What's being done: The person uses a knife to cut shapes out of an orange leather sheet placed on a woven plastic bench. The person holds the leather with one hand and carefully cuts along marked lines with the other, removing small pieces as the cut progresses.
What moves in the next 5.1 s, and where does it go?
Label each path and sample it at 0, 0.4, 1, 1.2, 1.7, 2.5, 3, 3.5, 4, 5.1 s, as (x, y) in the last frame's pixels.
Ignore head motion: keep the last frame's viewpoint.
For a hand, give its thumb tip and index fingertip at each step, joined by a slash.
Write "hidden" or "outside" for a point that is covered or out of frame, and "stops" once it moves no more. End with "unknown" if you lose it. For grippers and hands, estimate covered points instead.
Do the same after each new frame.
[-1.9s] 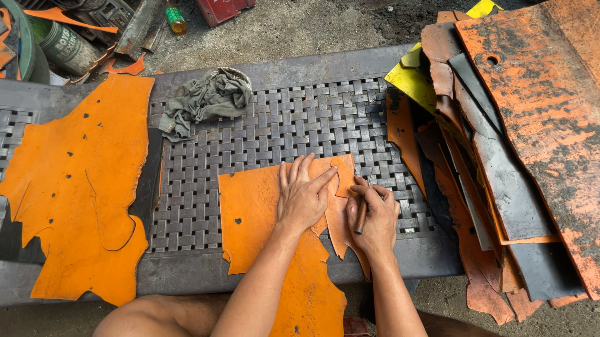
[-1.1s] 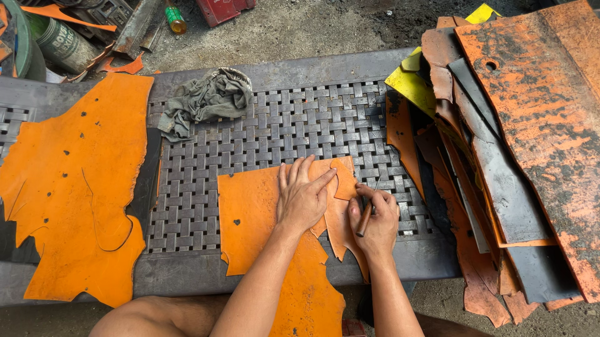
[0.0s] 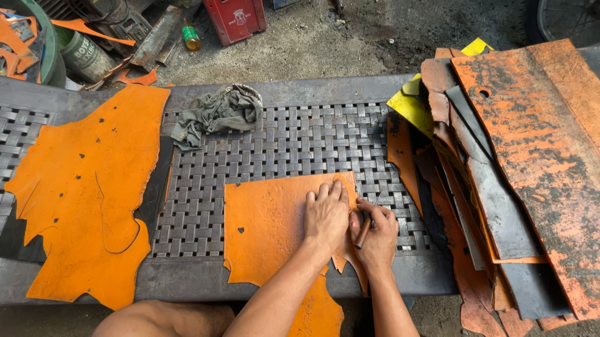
wooden-handled pointed knife: (364, 231) (388, 172) (377, 167) (384, 188) (408, 251) (367, 243) (406, 178) (323, 172) (323, 174) (315, 149)
small curved orange template: (351, 199) (352, 200) (352, 199) (349, 198) (352, 204) (339, 202) (331, 202) (335, 207) (334, 207) (334, 198)
left hand: (338, 212)/(340, 187) (336, 206)/(340, 187) (332, 208)/(340, 190) (336, 206)/(339, 193) (339, 198)/(338, 199) (349, 197)/(349, 198) (357, 204)/(352, 199) (360, 204)/(352, 198) (359, 207)/(349, 198) (360, 208)/(346, 197)
right hand: (350, 215)/(357, 206) (375, 159)/(361, 167) (358, 164)/(352, 172) (365, 181)/(361, 189) (386, 224)/(371, 227) (351, 221)/(352, 231) (371, 152)/(372, 165) (309, 191)/(323, 194) (310, 193)/(319, 193) (306, 161)/(316, 165)

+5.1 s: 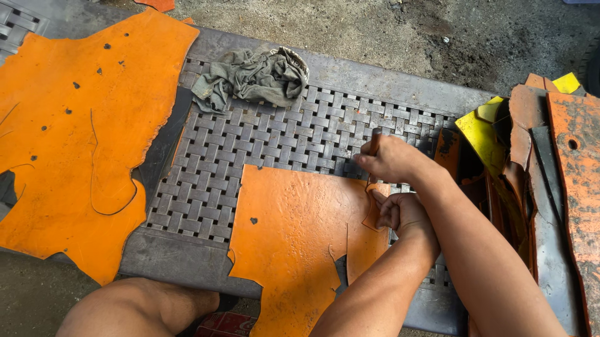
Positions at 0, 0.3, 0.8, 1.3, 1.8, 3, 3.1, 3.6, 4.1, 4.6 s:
wooden-handled pointed knife: (373, 148) (423, 155) outside outside outside outside outside (340, 248) (321, 239) (318, 242)
orange leather sheet with square end: (300, 242) (300, 242) (300, 242) (312, 248) (350, 241) (359, 258) (355, 261) (340, 212) (346, 209) (346, 209)
small curved orange template: (373, 206) (374, 209) (280, 293) (292, 306) (333, 272) (310, 250) (300, 245) (287, 215) stops
left hand: (401, 227)/(386, 209) (386, 216)/(377, 194) (278, 317)/(275, 273) outside/(287, 299) (334, 305)/(328, 264) (290, 260)/(294, 246) (280, 252)/(284, 242) (270, 207)/(271, 202) (289, 235)/(286, 205) (286, 229)/(284, 200)
right hand: (359, 160)/(367, 166) (412, 144)/(413, 157) (401, 326)/(401, 319) outside outside outside outside (322, 243)/(329, 240) (303, 234)/(311, 227) (298, 239)/(308, 227)

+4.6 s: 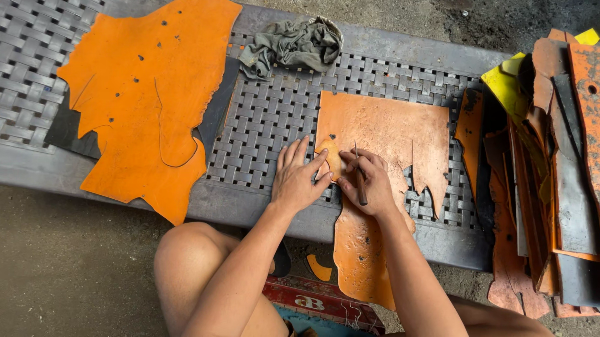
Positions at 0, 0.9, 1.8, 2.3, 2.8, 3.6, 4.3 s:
wooden-handled pointed knife: (359, 183) (355, 181) (355, 181) (355, 181) (355, 182) (355, 182) (393, 140)
right hand: (341, 182)/(350, 170) (337, 186)/(343, 168) (337, 186)/(343, 168) (340, 187)/(343, 169) (339, 187)/(344, 170) (340, 188)/(345, 169) (373, 120)/(361, 139)

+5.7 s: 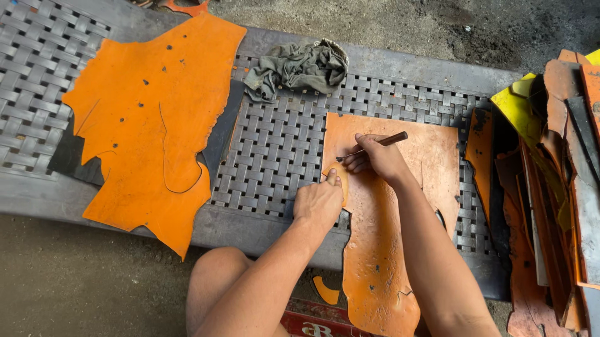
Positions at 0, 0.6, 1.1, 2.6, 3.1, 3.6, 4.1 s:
wooden-handled pointed knife: (381, 143) (379, 161) (388, 228) (436, 221) (379, 216) stops
left hand: (326, 193)/(333, 178) (324, 194)/(333, 177) (329, 190)/(330, 181) (340, 188)/(338, 186) (338, 191)/(335, 192) (349, 197)/(334, 173) (347, 198)/(334, 175)
right hand: (359, 136)/(351, 153) (357, 150)/(352, 166) (368, 204)/(356, 218) (423, 196)/(421, 197) (355, 207)/(375, 196) stops

